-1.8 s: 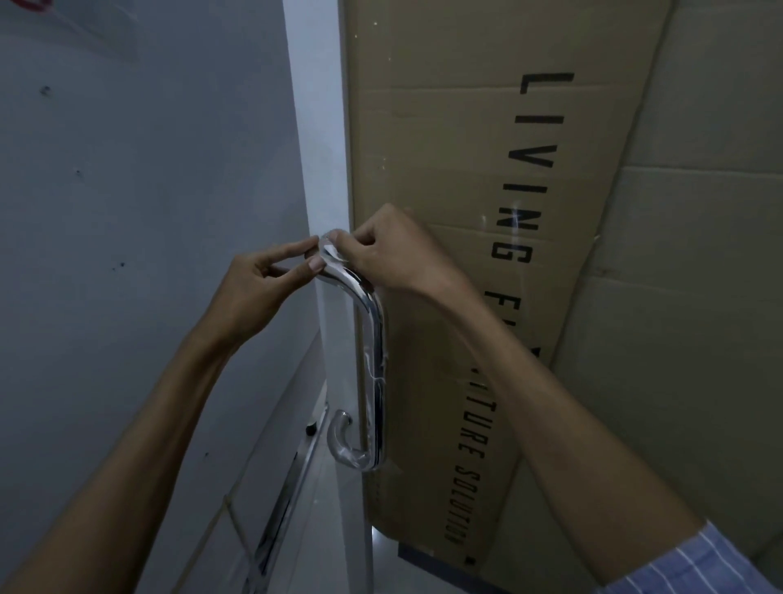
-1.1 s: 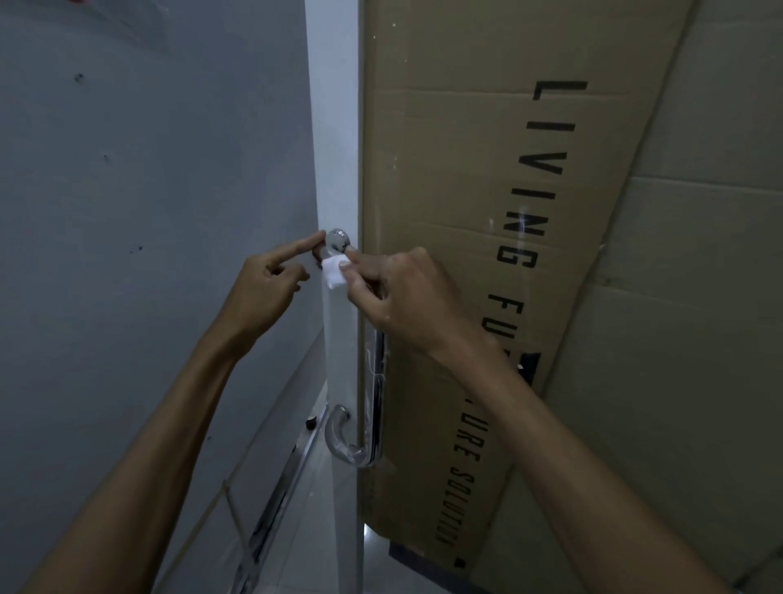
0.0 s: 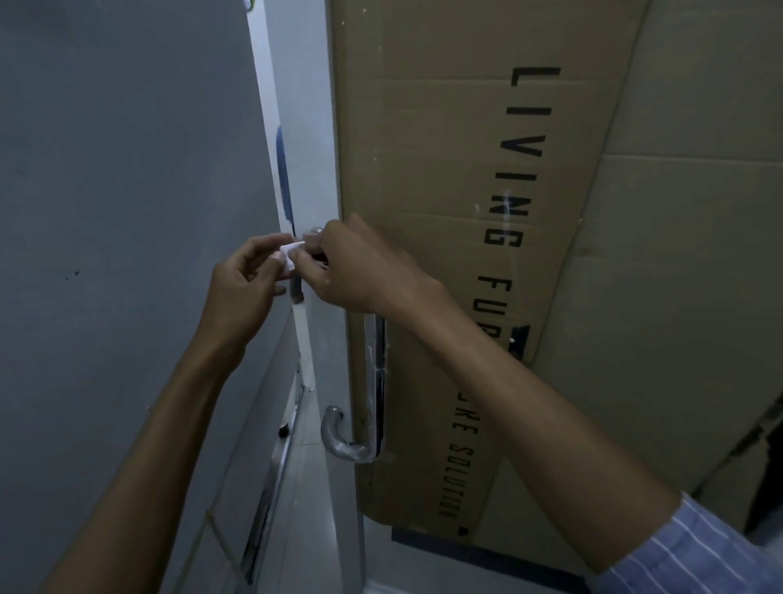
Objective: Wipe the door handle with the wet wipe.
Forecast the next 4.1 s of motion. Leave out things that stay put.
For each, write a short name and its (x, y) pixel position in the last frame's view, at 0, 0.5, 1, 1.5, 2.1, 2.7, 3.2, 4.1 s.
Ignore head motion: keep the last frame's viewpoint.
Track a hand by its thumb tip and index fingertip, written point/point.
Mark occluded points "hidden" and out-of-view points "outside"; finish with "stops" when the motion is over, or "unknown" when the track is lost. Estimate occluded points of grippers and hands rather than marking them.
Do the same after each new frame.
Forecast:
white wet wipe: (291, 254) (319, 258) (308, 262) (312, 265) (335, 268) (319, 272) (336, 272) (315, 253)
left hand: (276, 253)/(290, 238) (295, 244)/(306, 238) (292, 234)/(305, 242) (288, 260)/(306, 243) (281, 264)/(304, 244) (283, 258)/(305, 247) (280, 266)/(303, 246) (273, 277)/(297, 250)
right hand: (296, 246)/(317, 276) (336, 254)/(339, 266) (321, 258)/(314, 255) (310, 274)/(312, 274) (325, 278)/(331, 259) (325, 279)/(310, 255) (341, 289)/(331, 255) (301, 263)/(328, 251)

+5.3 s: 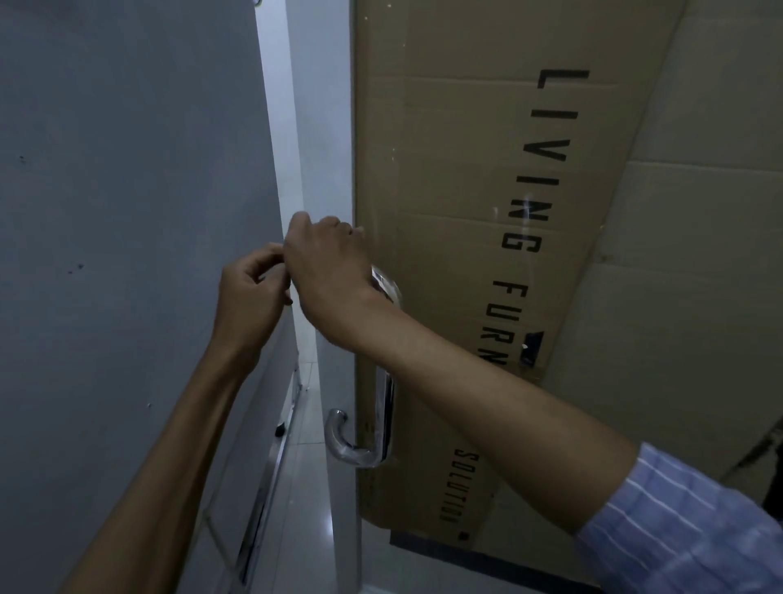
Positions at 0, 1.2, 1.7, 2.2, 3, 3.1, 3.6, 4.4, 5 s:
white wet wipe: hidden (332, 258) (306, 249) (326, 237) (315, 248) (314, 249) (307, 256) (411, 221) (407, 274)
left hand: (283, 266)/(306, 262) (328, 257)/(352, 267) (338, 236)/(331, 248) (328, 236)/(328, 250) (313, 263)/(333, 256) (309, 265)/(327, 259) (310, 262)/(324, 260) (347, 219)/(353, 221) (333, 255)/(347, 248)
right hand: (317, 264)/(309, 231) (332, 282)/(350, 248) (351, 288)/(368, 268) (337, 270)/(354, 257) (272, 230)/(321, 257) (275, 235)/(319, 253) (317, 227)/(325, 229) (418, 211)/(429, 216) (398, 272)/(391, 267)

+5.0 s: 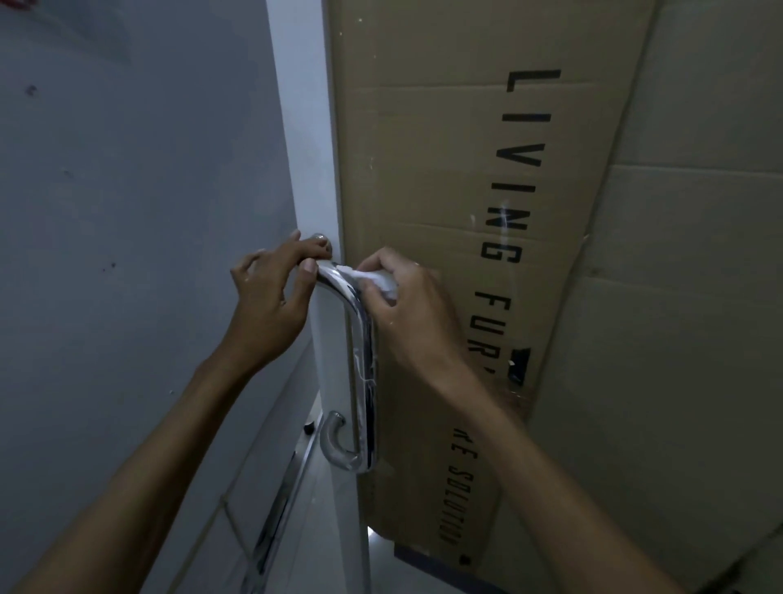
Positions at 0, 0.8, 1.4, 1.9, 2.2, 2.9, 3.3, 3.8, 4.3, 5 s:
white wet wipe: (372, 280) (321, 269) (362, 294) (361, 286) (360, 297) (357, 295) (367, 297) (363, 329) (375, 308) (379, 336)
right hand: (362, 278)/(356, 273) (364, 310)/(325, 260) (382, 347)/(373, 295) (380, 341)/(374, 288) (375, 348)/(369, 299) (372, 346)/(366, 298) (376, 346)/(374, 296) (371, 379)/(364, 329) (378, 350)/(382, 299) (388, 345)/(385, 309)

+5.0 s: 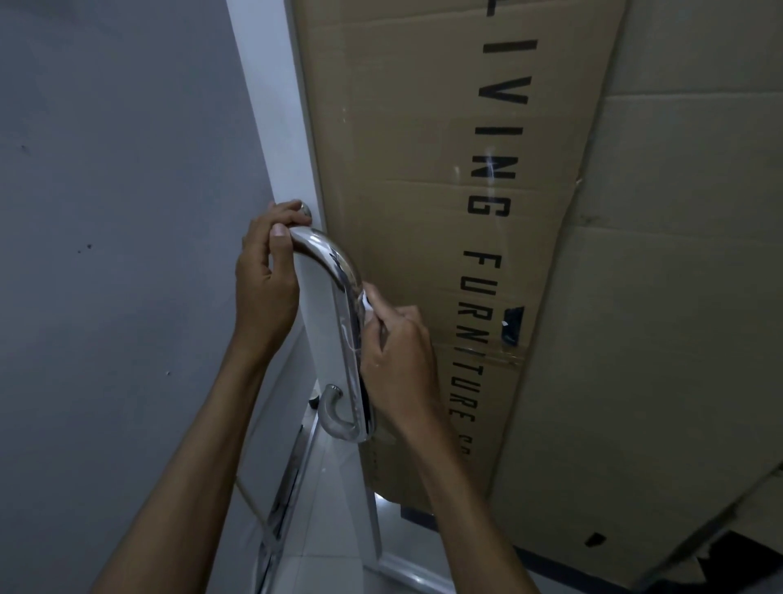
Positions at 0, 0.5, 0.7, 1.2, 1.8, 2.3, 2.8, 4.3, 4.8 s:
white wet wipe: (366, 301) (363, 295) (363, 309) (363, 314) (357, 296) (366, 306) (359, 323) (366, 335) (365, 347)
right hand: (375, 310)/(371, 273) (373, 306)/(374, 268) (372, 321)/(376, 282) (354, 361)/(362, 306) (349, 355)/(355, 297) (360, 359)/(365, 308) (353, 372)/(355, 318) (366, 373)/(368, 330) (366, 382)/(371, 341)

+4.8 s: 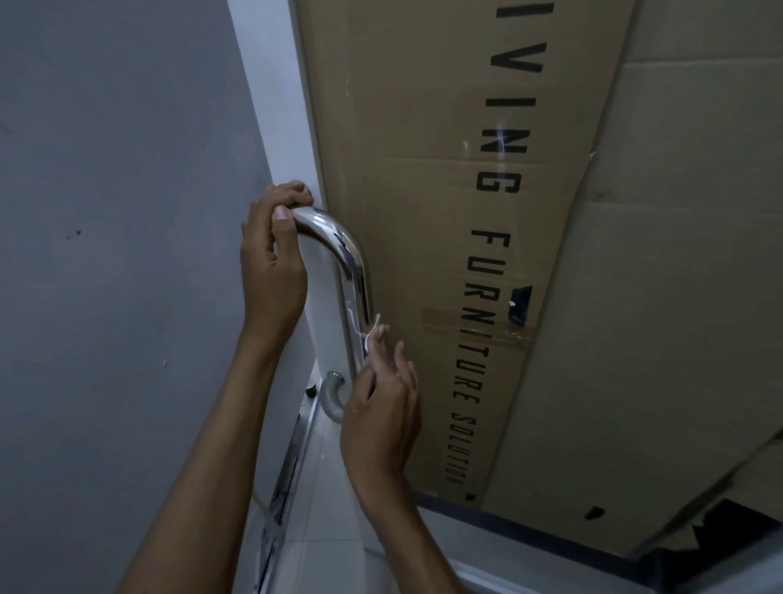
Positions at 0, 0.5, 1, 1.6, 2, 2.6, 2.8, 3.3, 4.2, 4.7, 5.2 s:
white wet wipe: (372, 331) (368, 347) (375, 357) (372, 379) (377, 390) (378, 399) (378, 401) (375, 419) (335, 225) (294, 198) (361, 243)
left hand: (280, 210)/(308, 202) (277, 211)/(306, 204) (279, 211)/(303, 204) (278, 210)/(304, 203) (276, 211)/(300, 203) (277, 209)/(301, 203) (276, 209)/(300, 203) (276, 210)/(300, 203) (280, 211)/(309, 203) (282, 211)/(288, 178) (282, 206)/(302, 182)
right hand: (374, 366)/(378, 324) (360, 389)/(361, 344) (368, 390)/(378, 352) (364, 412)/(371, 373) (375, 418)/(381, 382) (375, 425)/(381, 389) (372, 430)/(379, 393) (373, 434)/(380, 409) (358, 273)/(342, 223) (315, 196)/(292, 209) (371, 248)/(347, 238)

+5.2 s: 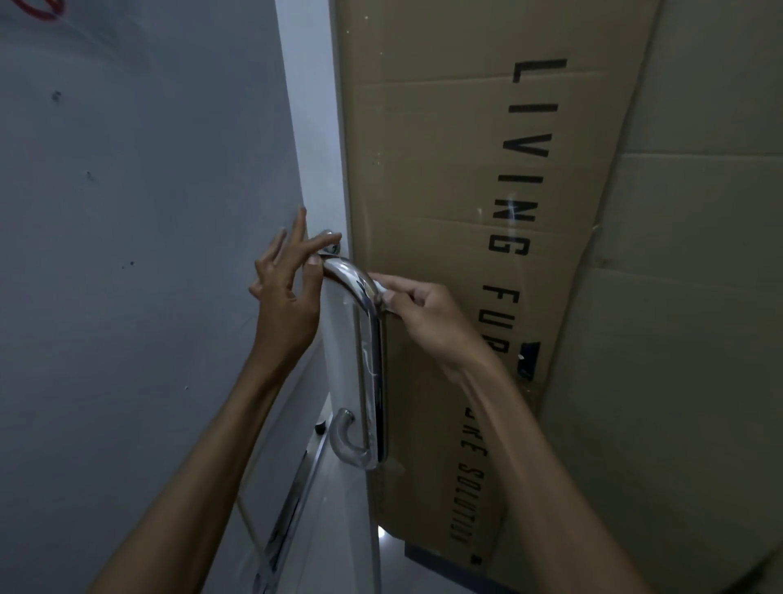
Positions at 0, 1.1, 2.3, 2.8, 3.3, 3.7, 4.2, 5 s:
white wet wipe: (380, 290) (392, 450) hidden (285, 293) (298, 258) (295, 257) (318, 279) (372, 291)
left hand: (314, 254)/(333, 234) (318, 259)/(339, 255) (328, 280)/(356, 282) (288, 292)/(300, 283) (306, 260)/(323, 261) (302, 263)/(318, 260) (323, 296)/(338, 282) (372, 347)/(366, 287)
right hand: (390, 295)/(368, 284) (394, 452)/(392, 436) (366, 271)/(353, 241) (358, 276)/(368, 217) (354, 287)/(354, 269) (353, 288)/(358, 274) (354, 284)/(358, 269) (399, 236)/(352, 284)

